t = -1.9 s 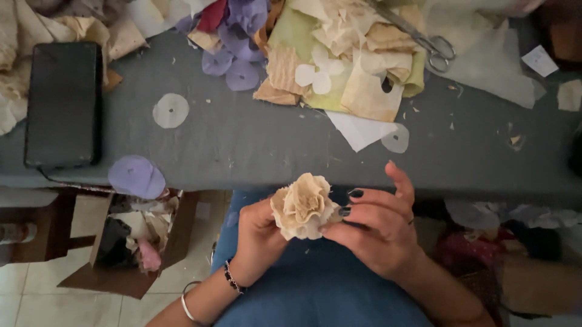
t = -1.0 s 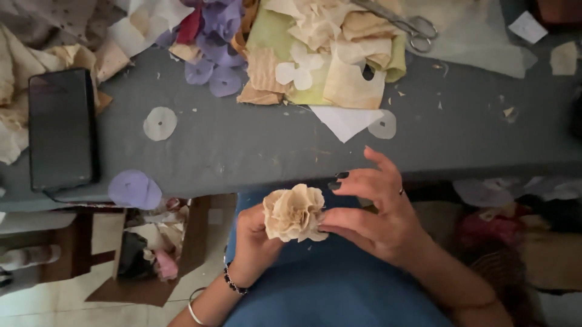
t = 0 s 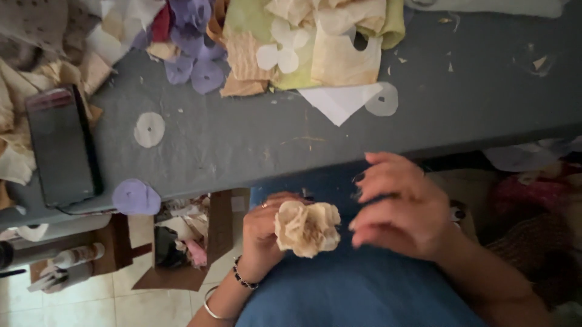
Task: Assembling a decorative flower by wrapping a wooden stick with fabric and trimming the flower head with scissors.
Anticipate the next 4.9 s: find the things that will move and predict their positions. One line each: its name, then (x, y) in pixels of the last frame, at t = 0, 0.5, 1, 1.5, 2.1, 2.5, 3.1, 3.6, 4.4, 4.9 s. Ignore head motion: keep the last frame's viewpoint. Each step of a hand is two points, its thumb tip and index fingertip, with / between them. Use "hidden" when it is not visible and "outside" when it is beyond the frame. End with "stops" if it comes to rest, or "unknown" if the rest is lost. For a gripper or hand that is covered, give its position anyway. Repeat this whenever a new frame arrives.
cream fabric flower on wrapped stick: (306, 228) (329, 266) (331, 276) (220, 219) (176, 96) (186, 122) (174, 130) stops
ribbed beige fabric piece: (243, 55) (243, 55) (243, 55) (243, 55) (243, 55) (243, 55) (243, 54) (259, 21) hidden hidden
red fabric flower cutout: (161, 24) (161, 24) (161, 24) (161, 24) (161, 24) (161, 24) (161, 24) (161, 24) (161, 24) (189, 11)
crumpled purple sheer fabric: (191, 22) (191, 22) (191, 22) (191, 22) (191, 22) (191, 22) (191, 22) (191, 22) (206, 35) (216, 43)
left hand: (306, 232)/(304, 229) (313, 254)/(316, 252) (316, 259)/(320, 256) (270, 217)/(270, 198) (235, 187)/(239, 139) (268, 181)/(264, 155) (254, 175)/(255, 159) (239, 193)/(250, 176) (176, 217)/(165, 203) (160, 211)/(152, 210)
right hand: (351, 243)/(351, 226) (344, 247)/(334, 241) (323, 257)/(324, 253) (334, 274)/(311, 222) (347, 145)/(336, 127) (341, 140)/(330, 116) (241, 54)/(228, 29) outside (189, 21)/(153, 36) (198, 8)/(197, 10)

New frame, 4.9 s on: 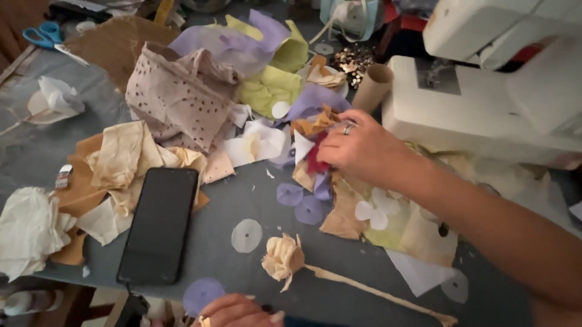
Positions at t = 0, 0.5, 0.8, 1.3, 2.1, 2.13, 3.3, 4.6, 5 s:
crumpled cream fabric scrap: (303, 175) (300, 175) (310, 135) (320, 101) (339, 111) (334, 113) (322, 132) hidden (267, 135)
red fabric flower cutout: (316, 156) (325, 139) (331, 127) (315, 134) (279, 118) (276, 127) hidden (278, 112) (278, 112)
crumpled purple sheer fabric: (324, 182) (324, 193) (326, 168) (314, 158) (314, 158) (314, 158) (314, 158) (301, 144) (287, 143)
folded pale cream fabric: (395, 165) (395, 165) (395, 165) (395, 165) (395, 165) (395, 165) (395, 165) (430, 153) (422, 179)
left hand: (209, 314)/(203, 311) (184, 313)/(180, 315) (240, 204)/(245, 192) (314, 114)/(318, 110) (268, 91)/(275, 56) (278, 87)/(275, 50) (311, 114)/(326, 130) (293, 164)/(297, 171) (337, 167)/(340, 174)
right hand: (328, 159)/(328, 161) (311, 179)/(302, 173) (320, 138)/(314, 132) (338, 99)/(329, 92) (351, 94)/(355, 88) (350, 98)/(350, 91) (385, 107)/(381, 100) (472, 142)/(452, 135) (466, 197)/(449, 194)

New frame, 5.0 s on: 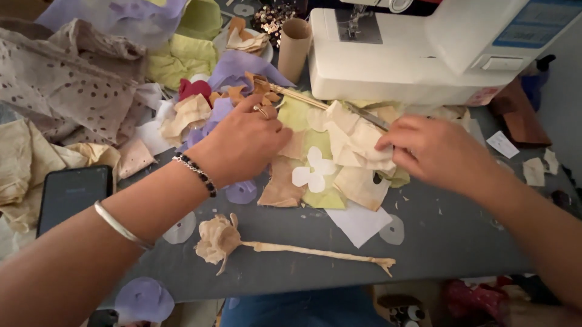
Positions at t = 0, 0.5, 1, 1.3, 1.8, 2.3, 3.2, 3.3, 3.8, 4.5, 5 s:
silver metal scissors: (371, 118) (371, 118) (371, 118) (371, 118) (371, 118) (371, 118) (392, 122) (390, 119) (430, 110) (431, 290) (363, 280)
ribbed beige fabric piece: (294, 145) (290, 141) (301, 124) (320, 204) outside outside outside outside (332, 320) (344, 312) (362, 287)
folded pale cream fabric: (356, 138) (355, 140) (344, 133) stops
left hand: (267, 139)/(272, 146) (253, 143)/(259, 157) (273, 115)/(277, 121) (291, 197)/(298, 194) outside outside outside outside outside outside (358, 311)/(359, 296)
right hand: (394, 148)/(381, 148) (391, 137)/(374, 137) (334, 148)/(327, 85) (349, 200)/(345, 190) outside outside/(341, 307) (445, 165)/(435, 144) (432, 156)/(424, 131) (458, 143)/(457, 120) outside outside/(347, 322)

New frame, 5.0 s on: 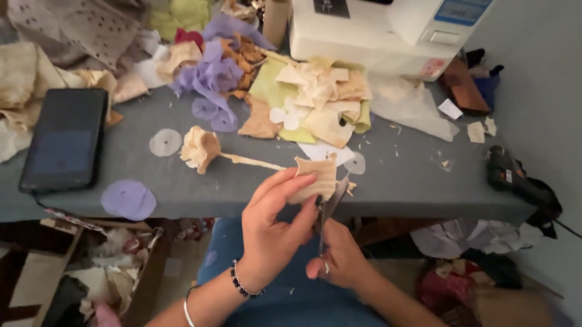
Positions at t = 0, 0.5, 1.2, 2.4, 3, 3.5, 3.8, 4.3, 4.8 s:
silver metal scissors: (326, 218) (321, 216) (327, 229) (335, 231) (337, 236) (338, 247) (339, 239) (345, 244) (353, 240)
ribbed beige fabric piece: (315, 179) (311, 182) (304, 196) (316, 209) (321, 214) (324, 215) (325, 217) (323, 221) (331, 222)
left hand: (310, 199)/(310, 178) (305, 203)/(307, 182) (300, 212)/(312, 191) (307, 226)/(324, 210) (317, 208)/(312, 192) (320, 214)/(316, 194) (323, 215)/(315, 198) (324, 212)/(319, 194) (335, 205)/(335, 205)
right hand: (315, 272)/(306, 236) (311, 267)/(312, 251) (314, 279)/(322, 267) (335, 283)/(326, 265) (330, 285)/(331, 268) (343, 297)/(334, 270) (341, 289)/(337, 270) (345, 291)/(349, 273) (351, 286)/(353, 271)

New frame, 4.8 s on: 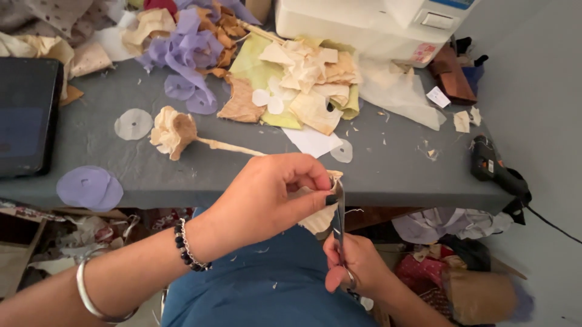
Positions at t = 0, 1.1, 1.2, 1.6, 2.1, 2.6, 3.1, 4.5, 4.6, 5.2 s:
silver metal scissors: (340, 232) (416, 157) (420, 152) (451, 126) (450, 179) (442, 209) (389, 216) (352, 211) (353, 211) (376, 214)
ribbed beige fabric piece: (318, 213) (414, 141) (411, 140) (376, 166) (375, 177) (361, 193) (357, 172) (371, 164) (373, 164) (391, 182)
left hand: (323, 195)/(323, 196) (425, 123)/(421, 133) (424, 124)/(420, 133) (398, 150)/(404, 135) (380, 183)/(372, 149) (331, 226)/(344, 207) (341, 191)/(349, 170) (358, 183)/(368, 168) (358, 182)/(369, 167) (368, 194)/(385, 187)
right hand: (337, 279)/(339, 262) (416, 194)/(403, 198) (424, 191)/(405, 194) (418, 150)/(402, 152) (386, 198)/(408, 198) (367, 209)/(392, 213) (379, 265)/(348, 226) (349, 261)/(337, 251) (347, 263)/(338, 251) (377, 267)/(355, 241)

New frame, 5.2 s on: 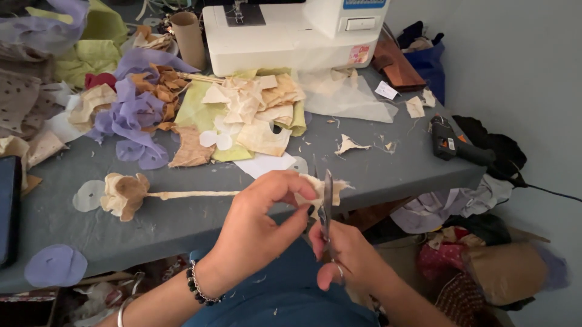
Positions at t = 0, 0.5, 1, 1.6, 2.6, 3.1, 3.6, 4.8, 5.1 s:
silver metal scissors: (326, 223) (327, 220) (333, 219) (337, 217) (349, 207) (361, 194) (359, 189) (350, 177) (351, 177)
ribbed beige fabric piece: (318, 193) (318, 193) (319, 188) (322, 188) (340, 185) (352, 172) (343, 168) (333, 150) (334, 151)
left hand: (301, 208)/(311, 199) (305, 213)/(314, 202) (301, 206)/(321, 193) (323, 194)/(309, 169) (334, 184)/(332, 192) (348, 167)/(345, 177) (346, 161)/(338, 171) (328, 147)/(332, 152) (332, 147)/(334, 154)
right hand: (327, 278)/(319, 253) (329, 271)/(319, 253) (329, 266)/(333, 254) (330, 265)/(340, 253) (344, 253)/(345, 239) (366, 236)/(353, 222) (355, 232)/(360, 225) (340, 227)/(349, 211) (337, 228)/(351, 213)

